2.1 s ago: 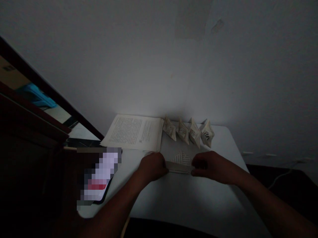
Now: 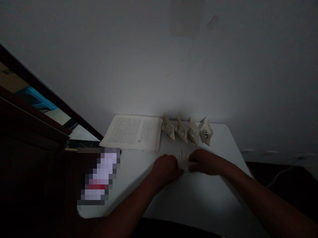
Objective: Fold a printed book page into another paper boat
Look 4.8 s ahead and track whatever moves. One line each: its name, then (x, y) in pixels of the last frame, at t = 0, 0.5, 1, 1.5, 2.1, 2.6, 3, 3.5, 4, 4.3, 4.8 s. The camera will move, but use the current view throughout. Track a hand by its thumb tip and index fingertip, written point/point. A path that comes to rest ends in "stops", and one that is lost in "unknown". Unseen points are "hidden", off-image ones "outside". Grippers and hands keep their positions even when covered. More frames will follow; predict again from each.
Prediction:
folded printed book page: (183, 163) (183, 162) (183, 162) (184, 163) (185, 163) (185, 163) (181, 160) (178, 161) (179, 161) (178, 165) (182, 172)
left hand: (182, 171)/(176, 170) (184, 171)/(175, 168) (182, 171)/(175, 168) (182, 171)/(175, 168) (182, 170)/(175, 168) (182, 170)/(175, 168) (183, 170)/(177, 171) (181, 172)/(176, 174) (181, 173)/(177, 175) (172, 177)/(167, 182) (164, 182)/(168, 169)
right hand: (191, 169)/(192, 169) (186, 170)/(192, 169) (192, 171)/(191, 164) (194, 171)/(193, 165) (204, 171)/(205, 167) (208, 171)/(208, 167) (187, 162)/(185, 153) (182, 154)/(180, 148) (184, 154)/(182, 151) (191, 167)/(188, 167) (192, 191)/(187, 190)

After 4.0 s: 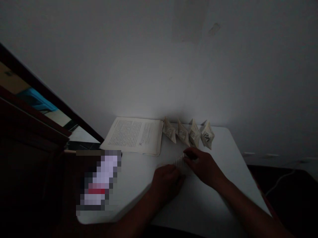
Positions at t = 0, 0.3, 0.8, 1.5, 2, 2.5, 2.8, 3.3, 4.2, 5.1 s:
folded printed book page: (181, 165) (180, 170) (183, 176) stops
left hand: (182, 177)/(178, 180) (174, 182)/(169, 187) (166, 187)/(170, 174) (162, 185)/(170, 171) (158, 177)/(165, 169) (162, 176)/(165, 176) (165, 174)/(168, 173) (166, 170)/(168, 171) (163, 170)/(162, 170) (162, 169)/(161, 170)
right hand: (186, 158)/(184, 155) (193, 172)/(190, 172) (194, 197)/(189, 196) (176, 182)/(173, 173) (178, 180)/(174, 174) (173, 175)/(169, 172) (173, 177)/(167, 172) stops

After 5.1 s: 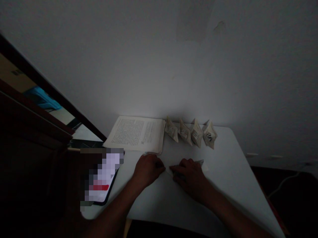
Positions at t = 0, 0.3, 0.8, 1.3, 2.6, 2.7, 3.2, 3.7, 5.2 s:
folded printed book page: (185, 173) (185, 173) (185, 174) (184, 174) (187, 177) (187, 177) (186, 177) (177, 172) (177, 179)
left hand: (164, 168)/(163, 169) (165, 168)/(163, 168) (164, 167)/(163, 168) (163, 167)/(162, 167) (162, 169)/(164, 166) (163, 169)/(164, 167) (168, 171)/(169, 168) (187, 157)/(187, 160) (188, 163)/(189, 165)
right hand: (176, 178)/(170, 169) (175, 177)/(170, 169) (171, 172)/(170, 170) (168, 170)/(170, 169) (202, 164)/(199, 164) (204, 165)/(200, 164) (205, 165)/(201, 164) (195, 155)/(191, 154) (189, 164)/(192, 163)

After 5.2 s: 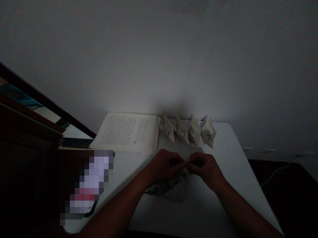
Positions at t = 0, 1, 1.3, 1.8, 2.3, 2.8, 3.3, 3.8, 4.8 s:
folded printed book page: (172, 184) (177, 188) (177, 184) (179, 188) (179, 188) (180, 190) (178, 188) (180, 184) (180, 182)
left hand: (185, 166)/(186, 167) (184, 162)/(181, 166) (183, 161)/(181, 165) (184, 162)/(183, 166) (183, 159)/(182, 163) (184, 159)/(184, 162) (183, 156)/(182, 160) (184, 156)/(180, 166) (182, 154)/(177, 165)

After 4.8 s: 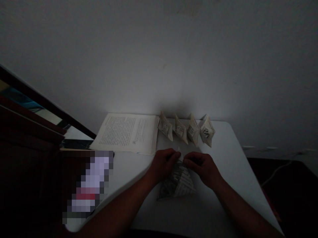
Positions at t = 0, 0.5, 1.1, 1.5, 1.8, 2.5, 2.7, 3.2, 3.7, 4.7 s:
folded printed book page: (178, 180) (179, 177) (175, 167) (173, 167) (173, 166) (173, 167) (174, 167) (174, 168) (175, 169) (176, 170)
left hand: (180, 153)/(175, 164) (180, 154)/(175, 164) (170, 146)/(168, 156) (167, 144)/(167, 154) (167, 143)/(166, 153) (169, 144)/(168, 153) (170, 145)/(168, 154) (171, 146)/(169, 155) stops
right hand: (184, 161)/(184, 163) (185, 159)/(186, 163) (182, 163)/(183, 168) (182, 163)/(184, 169) (183, 165)/(190, 176) (182, 171)/(187, 182) (183, 171)/(186, 182) (181, 172)/(184, 182) (180, 175)/(183, 181) (180, 173)/(182, 179)

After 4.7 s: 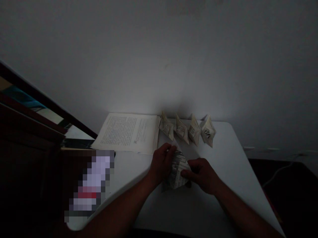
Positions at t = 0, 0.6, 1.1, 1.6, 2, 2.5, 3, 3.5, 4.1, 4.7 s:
folded printed book page: (178, 170) (176, 168) (176, 167) (179, 160) (179, 160) (178, 164) (179, 165) (184, 175) (189, 171) (188, 170)
left hand: (175, 147)/(173, 155) (173, 146)/(171, 154) (171, 145)/(170, 154) (171, 145)/(177, 152) (174, 151)/(178, 154) (175, 153)/(181, 154) (175, 152)/(176, 154) (183, 163)/(181, 167) (184, 165)/(185, 165) (187, 171)/(185, 166)
right hand: (181, 174)/(184, 180) (181, 173)/(195, 179) (183, 169)/(195, 178) (191, 156)/(195, 168) (190, 156)/(194, 168) (190, 156)/(191, 167) (191, 156)/(192, 166) (192, 156)/(190, 160) (196, 153)/(194, 154) (194, 154)/(192, 156)

